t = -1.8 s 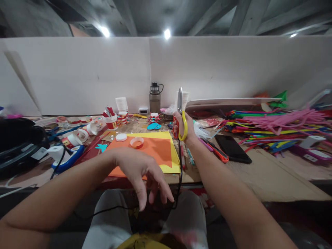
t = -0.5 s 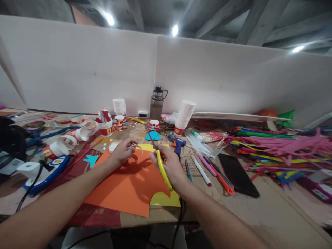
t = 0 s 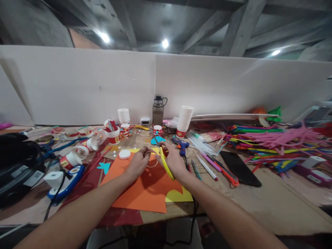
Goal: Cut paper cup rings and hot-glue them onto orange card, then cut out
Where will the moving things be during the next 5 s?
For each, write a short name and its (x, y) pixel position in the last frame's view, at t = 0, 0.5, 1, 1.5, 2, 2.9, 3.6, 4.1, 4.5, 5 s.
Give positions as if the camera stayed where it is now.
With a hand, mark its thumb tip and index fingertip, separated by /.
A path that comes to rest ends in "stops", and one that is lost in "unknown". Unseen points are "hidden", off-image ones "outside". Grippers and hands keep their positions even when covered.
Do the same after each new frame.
scissors with yellow and red handles: (162, 153) (165, 146) (158, 153) (161, 152) (158, 155) (163, 150) (162, 149) (158, 155) stops
red and white paper cup ring: (151, 158) (153, 149) (152, 157) (137, 145) (136, 144) (154, 154) (145, 153) (137, 145) (139, 147) (138, 147)
left hand: (150, 151)/(152, 152) (154, 153)/(155, 150) (155, 155)/(153, 154) (141, 142)/(140, 141) (140, 142)/(137, 141) (152, 153)/(149, 154) (151, 147)/(148, 149) (142, 141)/(140, 142) (147, 147)/(143, 149) (145, 142)/(141, 145)
right hand: (158, 156)/(157, 144) (161, 152)/(160, 144) (156, 158)/(153, 150) (155, 156)/(158, 155) (155, 161)/(155, 156) (157, 155)/(158, 149) (155, 152)/(154, 154) (153, 159)/(155, 155) (153, 161)/(154, 155) (154, 162)/(153, 156)

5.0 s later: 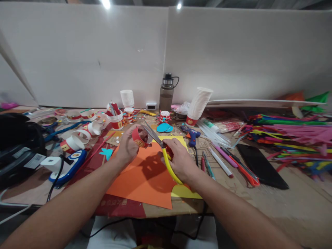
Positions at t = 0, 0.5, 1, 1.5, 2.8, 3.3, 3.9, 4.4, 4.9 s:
red and white paper cup ring: (141, 137) (140, 137) (140, 135) (141, 135) (139, 135) (138, 133) (138, 134) (137, 135) (136, 132)
left hand: (151, 130)/(145, 134) (152, 132)/(146, 135) (150, 130)/(146, 136) (149, 130)/(145, 131) (148, 130)/(144, 129) (147, 129)/(145, 132) (146, 128)/(142, 129) (147, 129)/(143, 129) (142, 124)/(139, 125)

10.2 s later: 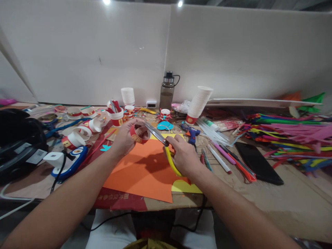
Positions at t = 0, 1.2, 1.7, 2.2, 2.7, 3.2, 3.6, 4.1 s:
scissors with yellow and red handles: (166, 144) (169, 142) (169, 141) (169, 141) (160, 150) (156, 156) stops
red and white paper cup ring: (140, 132) (139, 129) (139, 130) (137, 125) (133, 124) (139, 127) (139, 127) (136, 123)
left hand: (149, 128)/(146, 128) (149, 125)/(146, 127) (150, 127)/(146, 130) (145, 125)/(142, 126) (141, 120)/(137, 119) (140, 122)/(139, 118) (138, 121)/(138, 117) (133, 118)/(133, 116)
right hand: (167, 148)/(165, 143) (166, 144)/(167, 141) (164, 145)/(165, 140) (167, 144)/(167, 141) (163, 154)/(161, 146) (167, 157)/(162, 150) (156, 140)/(155, 140) (156, 132)/(156, 132)

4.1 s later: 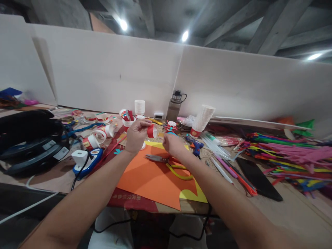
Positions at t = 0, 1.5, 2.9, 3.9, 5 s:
scissors with yellow and red handles: (167, 161) (167, 161) (167, 161) (167, 161) (176, 139)
red and white paper cup ring: (151, 131) (171, 151) (157, 141) hidden (145, 130)
left hand: (150, 127)/(150, 125) (164, 148)/(167, 146) (160, 142)/(160, 141) unknown
right hand: (164, 142)/(164, 142) (183, 133)/(165, 134) (167, 141)/(167, 146) (158, 176)/(145, 186) (174, 148)/(170, 134)

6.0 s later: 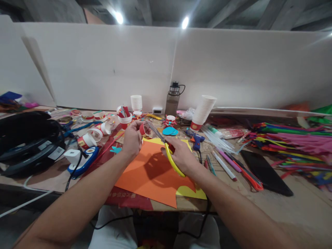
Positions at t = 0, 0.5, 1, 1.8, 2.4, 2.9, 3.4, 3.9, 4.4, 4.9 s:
left hand: (151, 124)/(145, 125) (150, 125)/(144, 126) (152, 127)/(146, 129) (151, 125)/(145, 125) (155, 127)/(150, 128) (151, 124)/(148, 125) (154, 128)/(150, 133) (151, 124)/(148, 126) (153, 127)/(151, 131) (152, 126)/(149, 128)

